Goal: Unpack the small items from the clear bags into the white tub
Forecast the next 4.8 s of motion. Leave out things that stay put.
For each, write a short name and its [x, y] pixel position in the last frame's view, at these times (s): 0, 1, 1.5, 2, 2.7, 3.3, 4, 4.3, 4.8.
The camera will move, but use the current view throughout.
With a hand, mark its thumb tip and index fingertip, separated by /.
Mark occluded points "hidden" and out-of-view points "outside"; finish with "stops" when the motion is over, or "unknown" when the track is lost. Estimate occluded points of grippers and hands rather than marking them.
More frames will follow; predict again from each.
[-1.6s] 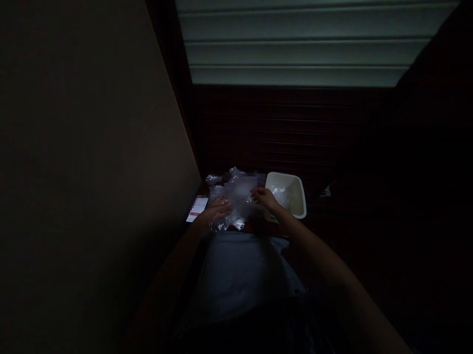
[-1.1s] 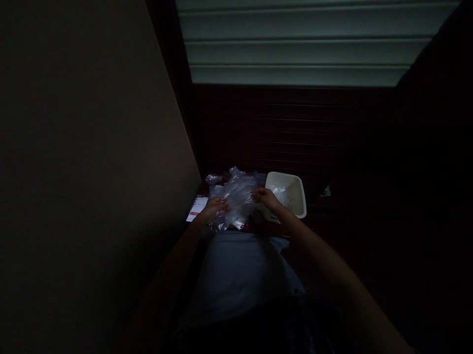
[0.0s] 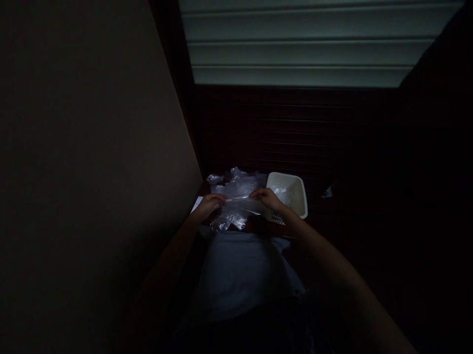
left hand: [223, 201]/[222, 200] [228, 197]/[226, 195] [223, 195]/[222, 193] [215, 194]/[222, 192] [227, 203]/[227, 198] [225, 201]/[222, 193] [224, 200]/[217, 188] [223, 198]/[218, 187] [224, 199]/[221, 190]
right hand: [257, 196]/[251, 197] [255, 194]/[255, 185] [256, 193]/[255, 193] [256, 191]/[255, 189] [257, 191]/[255, 187] [255, 193]/[257, 188] [256, 198]/[254, 192] [255, 197]/[255, 193] [255, 196]/[254, 188]

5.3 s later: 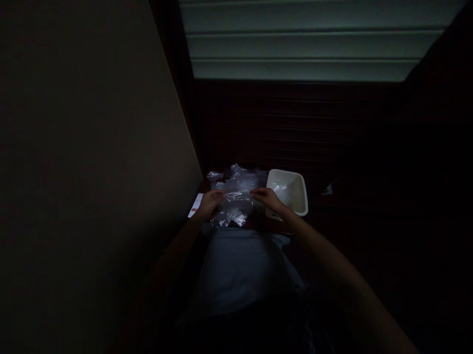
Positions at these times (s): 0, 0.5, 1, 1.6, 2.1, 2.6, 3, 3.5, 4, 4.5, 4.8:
left hand: [226, 197]/[225, 193] [226, 200]/[227, 194] [224, 201]/[227, 196] [223, 199]/[226, 198] [224, 201]/[223, 199] [239, 209]/[239, 206] [234, 198]/[234, 197] [233, 192]/[235, 193] [237, 196]/[238, 196] [238, 199]/[238, 197] [237, 200]/[236, 200]
right hand: [253, 196]/[251, 194] [255, 198]/[251, 192] [257, 198]/[252, 194] [257, 196]/[254, 195] [256, 196]/[253, 190] [250, 200]/[246, 198] [245, 200]/[242, 198] [238, 209]/[234, 205] [242, 195]/[241, 187] [245, 190]/[246, 191] [245, 195]/[246, 190]

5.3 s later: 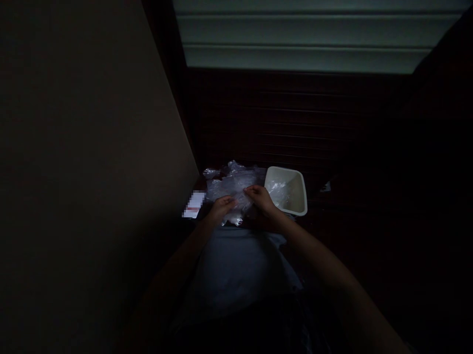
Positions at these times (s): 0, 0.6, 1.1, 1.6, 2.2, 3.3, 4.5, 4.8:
clear plastic bag: [241, 201] [248, 195] [284, 180] [279, 188] hidden [280, 189] stops
left hand: [237, 202]/[236, 201] [240, 198]/[238, 196] [240, 197]/[238, 195] [235, 197]/[234, 197] [232, 198]/[235, 198] [227, 197]/[228, 197] [229, 184]/[230, 184] [232, 188]/[232, 188]
right hand: [245, 190]/[245, 193] [250, 191]/[250, 193] [288, 169]/[287, 169] [273, 197]/[272, 195] [267, 180]/[264, 177] [246, 194]/[244, 193] [257, 162]/[258, 163] [257, 166]/[258, 165]

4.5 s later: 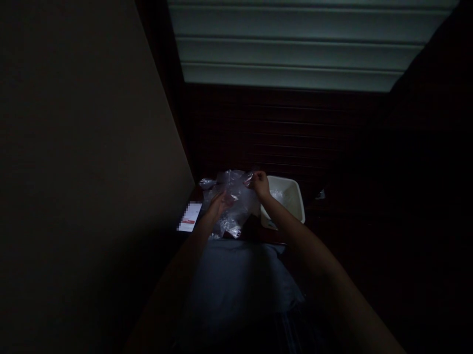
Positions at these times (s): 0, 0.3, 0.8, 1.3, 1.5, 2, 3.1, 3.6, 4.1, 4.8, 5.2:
clear plastic bag: [236, 195] [238, 194] [234, 200] [232, 204] [232, 209] [236, 209] [238, 211] [237, 206] stops
left hand: [227, 194]/[228, 195] [230, 198]/[230, 198] [223, 192]/[224, 192] [224, 188]/[226, 189] [221, 189]/[223, 190] [222, 203]/[220, 195] [226, 201]/[225, 198] [221, 198]/[223, 194] [218, 199]/[221, 196] [218, 197]/[223, 195] [223, 196]/[222, 190]
right hand: [254, 172]/[255, 173] [255, 176]/[255, 175] [249, 202]/[239, 182] [236, 209]/[239, 186] [242, 199]/[238, 191] [251, 192]/[250, 192] [254, 196]/[252, 194] [254, 194]/[252, 193] [252, 195]/[250, 195] [255, 189]/[253, 193] [248, 197]/[247, 194]

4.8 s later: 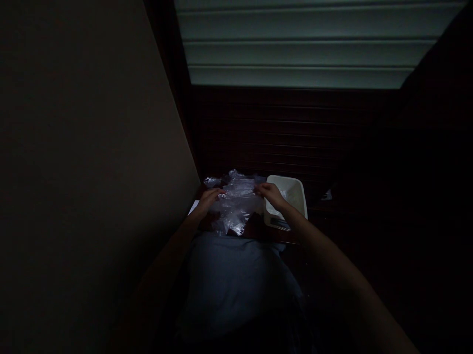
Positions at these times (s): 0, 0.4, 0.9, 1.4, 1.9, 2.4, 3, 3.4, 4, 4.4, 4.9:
left hand: [221, 194]/[226, 193] [226, 194]/[225, 189] [227, 202]/[227, 202] [224, 196]/[222, 195] [223, 197]/[217, 188] [219, 195]/[216, 184] [225, 201]/[224, 194] [225, 199]/[224, 199] [226, 199]/[228, 199] [241, 212]/[240, 209] [241, 206]/[238, 208]
right hand: [257, 188]/[256, 192] [250, 195]/[249, 193] [252, 191]/[253, 192] [252, 196]/[254, 189] [255, 195]/[254, 193] [255, 196]/[252, 192] [254, 196]/[252, 192] [255, 196]/[253, 193] [254, 195]/[254, 194] [249, 197]/[247, 191] [247, 198]/[246, 196]

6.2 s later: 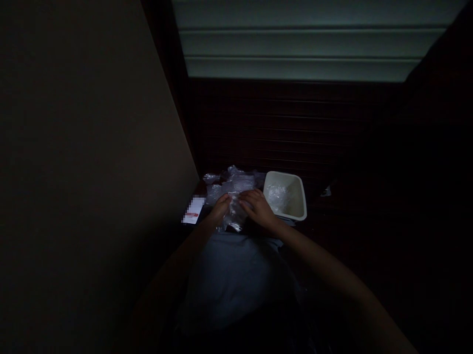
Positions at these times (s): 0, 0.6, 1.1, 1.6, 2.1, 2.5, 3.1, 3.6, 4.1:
clear plastic bag: [235, 206] [242, 202] [248, 202] [275, 192] [276, 197] stops
left hand: [233, 197]/[235, 197] [237, 202]/[236, 201] [241, 203]/[241, 203] [239, 200]/[238, 200] [238, 200]/[237, 200] [236, 197]/[237, 197] stops
right hand: [242, 204]/[237, 199] [248, 195]/[248, 193] [255, 193]/[256, 197] [282, 181]/[281, 180] [277, 202]/[273, 201] [275, 193]/[272, 191] [240, 196]/[239, 193] [247, 199]/[246, 200] [241, 187]/[240, 191]

